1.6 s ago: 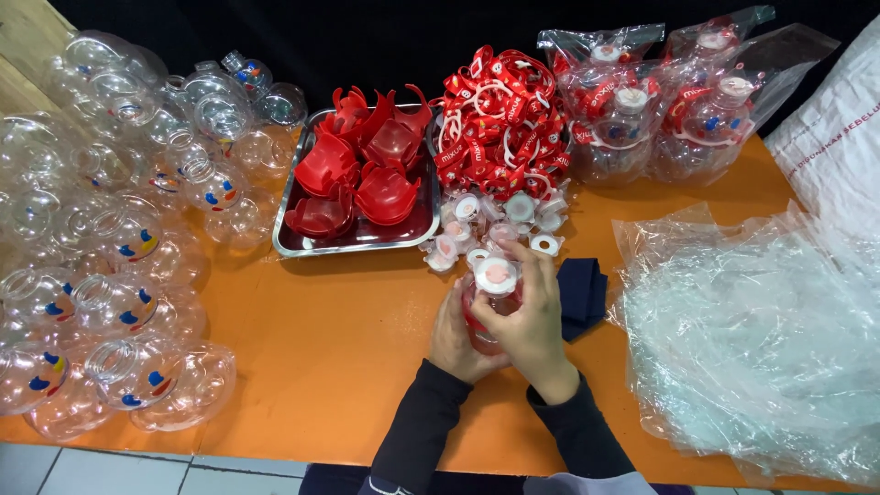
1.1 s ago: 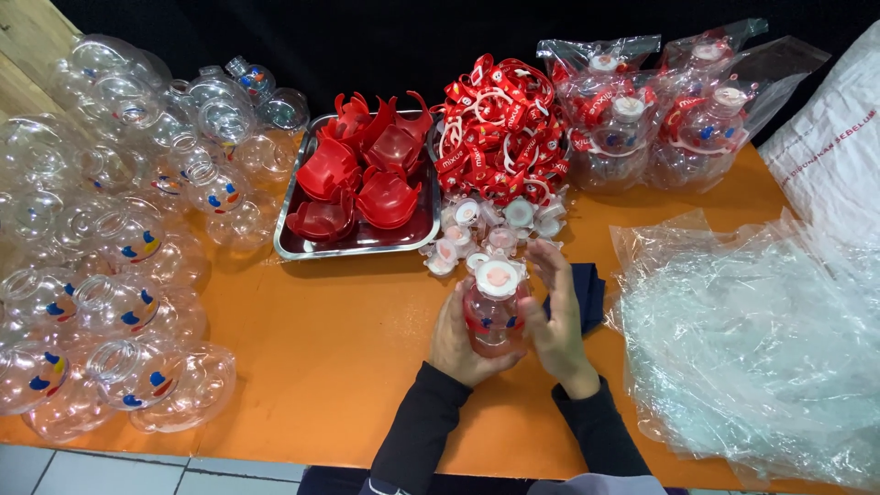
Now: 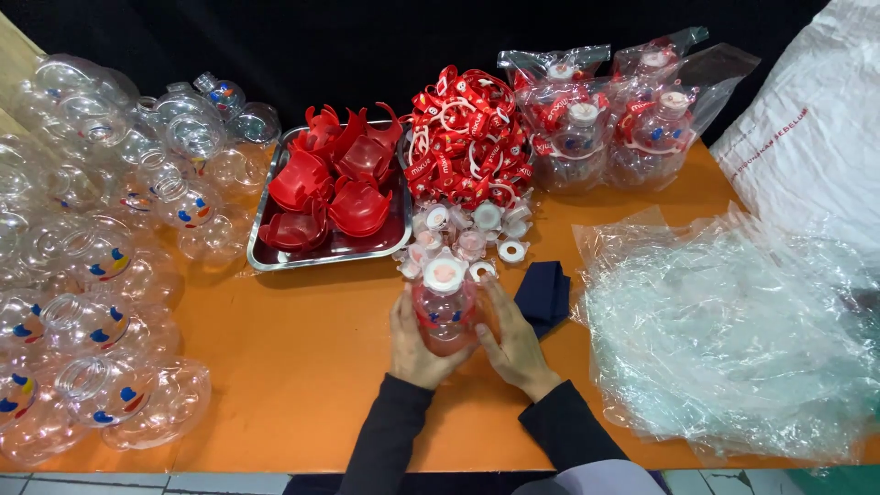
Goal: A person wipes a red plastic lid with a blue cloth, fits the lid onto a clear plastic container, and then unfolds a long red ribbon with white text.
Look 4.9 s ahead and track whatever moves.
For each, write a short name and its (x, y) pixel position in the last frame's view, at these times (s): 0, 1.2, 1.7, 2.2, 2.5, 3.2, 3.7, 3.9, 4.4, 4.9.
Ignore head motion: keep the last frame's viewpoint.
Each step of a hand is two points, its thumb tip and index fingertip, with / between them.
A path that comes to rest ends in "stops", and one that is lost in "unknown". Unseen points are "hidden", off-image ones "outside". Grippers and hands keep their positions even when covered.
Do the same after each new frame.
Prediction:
clear snowman bottle with white cap: (444, 307) (361, 275) stops
red Mixue lanyard with white ring: hidden hidden hidden hidden (494, 169) (473, 148) (484, 222) (485, 238) (480, 250) (483, 277)
left hand: (476, 343)/(407, 282) (452, 332)/(440, 313) (482, 293)/(465, 263) (479, 292)/(465, 265) (478, 292)/(465, 264) (479, 291)/(463, 263) (478, 289)/(461, 260) (475, 289)/(458, 259) (464, 283)/(458, 276) (460, 298)/(451, 298)
right hand: (478, 323)/(482, 279) (490, 301)/(496, 275) (488, 235)/(511, 210) (489, 203)/(492, 183) (494, 174)/(496, 169) (493, 130)/(483, 123) (483, 219)/(495, 229) (486, 247)/(497, 254) (497, 254)/(485, 237) (515, 239)/(556, 235)

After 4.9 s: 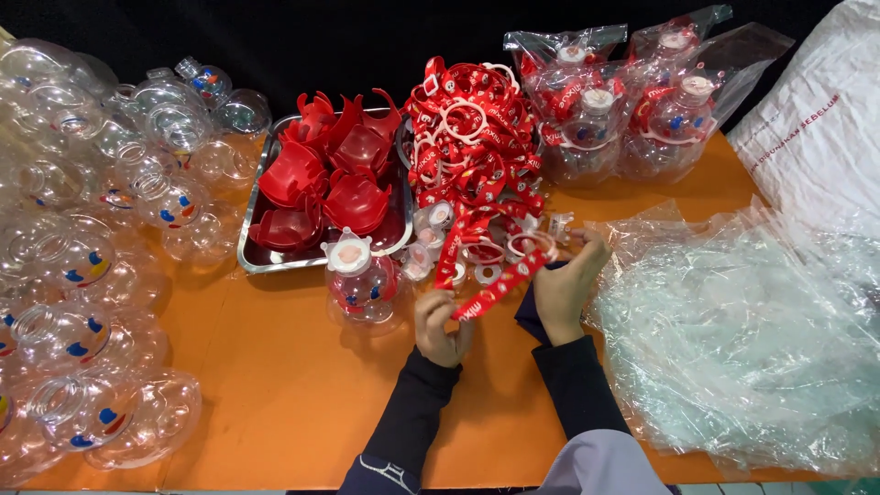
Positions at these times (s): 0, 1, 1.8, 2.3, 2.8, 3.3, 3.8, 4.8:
red Mixue lanyard with white ring: (492, 282) (535, 297) (494, 332) (496, 351) (478, 361) (472, 359) (493, 339) (457, 323)
red Mixue lanyard with white ring: hidden (494, 239) (494, 239) (494, 239) (485, 177) (468, 184) (492, 210) (492, 210)
left hand: (467, 306)/(457, 306) (498, 306)/(469, 263) (456, 347)/(457, 348) (495, 303)/(473, 269) (493, 177)/(480, 172) (477, 201)/(460, 173) (507, 346)/(481, 297) (418, 306)/(433, 295)
right hand: (526, 241)/(571, 236) (534, 278)/(526, 281) (518, 327)/(495, 289) (515, 312)/(500, 309) (510, 314)/(489, 312) (505, 313)/(488, 310) (525, 277)/(504, 270) (471, 325)/(476, 307)

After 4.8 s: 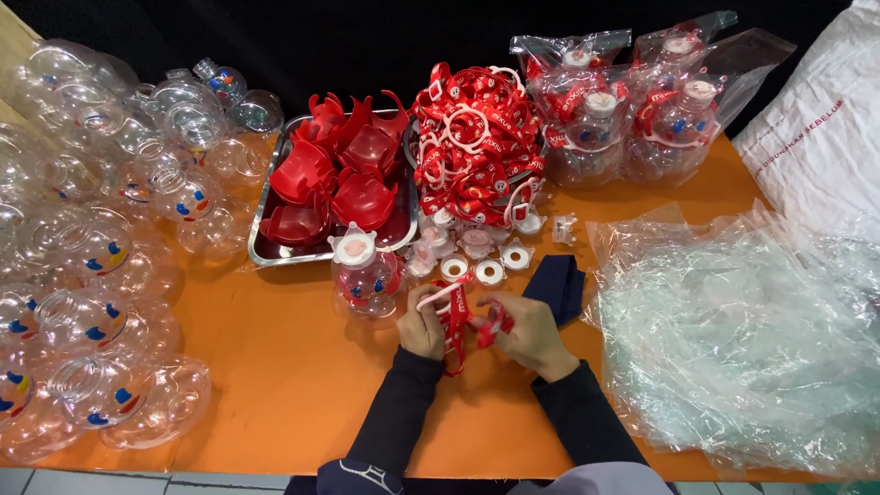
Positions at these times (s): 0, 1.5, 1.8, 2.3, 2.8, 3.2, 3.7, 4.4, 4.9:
red Mixue lanyard with white ring: (461, 319) (450, 344) (443, 332) (445, 326) (451, 329) (441, 329) (465, 346) (444, 349) (451, 348)
left hand: (422, 301)/(437, 291) (414, 318)/(387, 298) (333, 317)/(327, 298) (342, 309)/(343, 304) (343, 319)/(354, 316) (351, 331)/(327, 330) (437, 396)/(418, 336) (451, 350)/(443, 338) (460, 361)/(440, 342)
right hand: (473, 320)/(479, 303) (538, 315)/(522, 300) (536, 327)/(545, 295) (555, 282)/(545, 278) (558, 293)/(549, 278) (551, 294)/(542, 283) (548, 302)/(540, 265) (459, 368)/(445, 333) (490, 337)/(479, 325)

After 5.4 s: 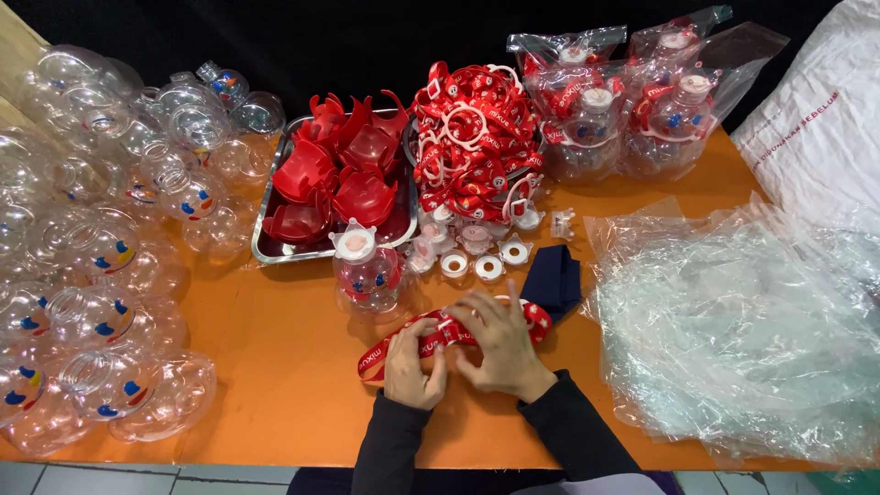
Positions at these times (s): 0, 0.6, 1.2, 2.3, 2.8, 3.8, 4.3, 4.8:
red Mixue lanyard with white ring: (443, 336) (447, 332) (450, 336) (446, 332) (453, 338) (446, 332) (462, 328) (485, 334)
left hand: (438, 347)/(434, 322) (438, 333)/(443, 332) (446, 343)/(449, 340) (412, 348)/(409, 357) (461, 353)/(446, 329) (475, 363)/(443, 359) (422, 346)/(415, 336) (471, 370)/(450, 367)
right hand: (453, 350)/(447, 312) (460, 324)/(456, 306) (459, 328)/(452, 311) (480, 314)/(477, 289) (452, 341)/(453, 312) (472, 324)/(478, 309) (498, 302)/(519, 297) (541, 280)/(551, 288)

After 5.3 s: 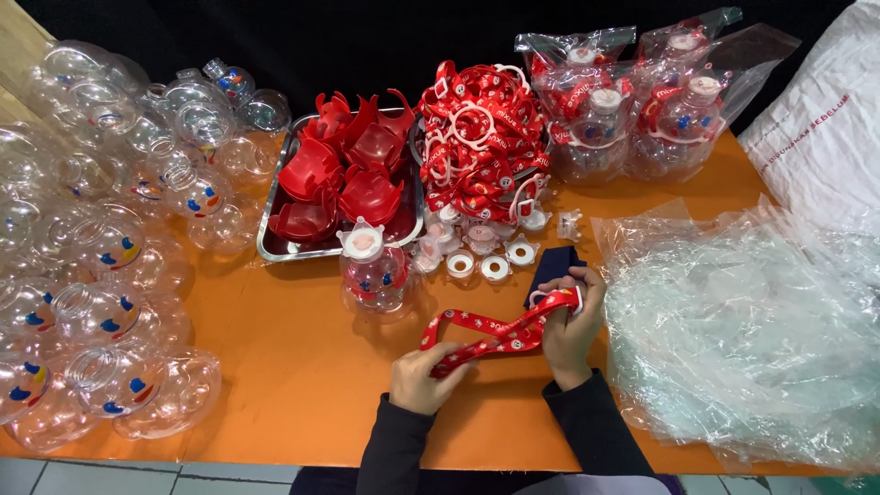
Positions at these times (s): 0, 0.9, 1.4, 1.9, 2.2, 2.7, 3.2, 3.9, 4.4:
red Mixue lanyard with white ring: (495, 334) (462, 338) (465, 328) (460, 319) (467, 320) (460, 325) (471, 323) (472, 317) (433, 342)
left hand: (470, 364)/(460, 346) (345, 358)/(336, 341) (361, 337)/(359, 321) (345, 335)/(346, 326) (360, 334)/(352, 333) (333, 338)/(354, 343) (363, 328)/(380, 338) (365, 334)/(369, 326) (339, 335)/(355, 326)
right hand: (564, 283)/(569, 273) (579, 297)/(563, 287) (577, 267)/(557, 280) (576, 276)/(559, 289) (579, 267)/(544, 268) (565, 271)/(533, 284) (578, 277)/(542, 287) (574, 272)/(546, 284) (511, 352)/(487, 324)

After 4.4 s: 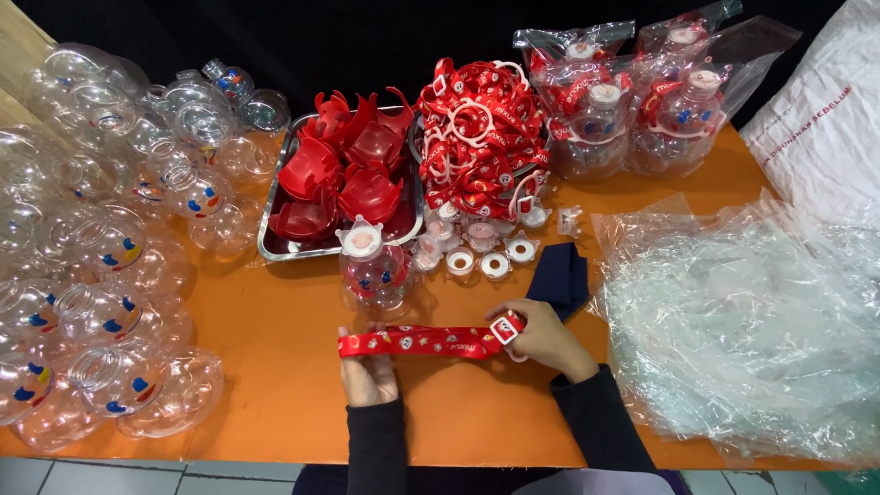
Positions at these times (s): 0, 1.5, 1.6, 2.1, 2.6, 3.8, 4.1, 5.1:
red Mixue lanyard with white ring: (433, 341) (468, 317) (473, 314) (467, 321) (471, 315) (452, 326) (460, 329) (441, 336)
left hand: (340, 334)/(355, 325) (354, 336)/(347, 336) (363, 337)/(342, 331) (367, 333)/(351, 332) (357, 339)/(338, 334) (349, 352)/(355, 339) (370, 352)/(343, 341) (461, 332)/(458, 328)
right hand: (511, 351)/(487, 323) (562, 268)/(545, 265) (582, 260)/(557, 254) (563, 270)/(550, 267) (586, 260)/(572, 265) (542, 285)/(541, 276) (528, 298)/(528, 273) (470, 338)/(488, 308)

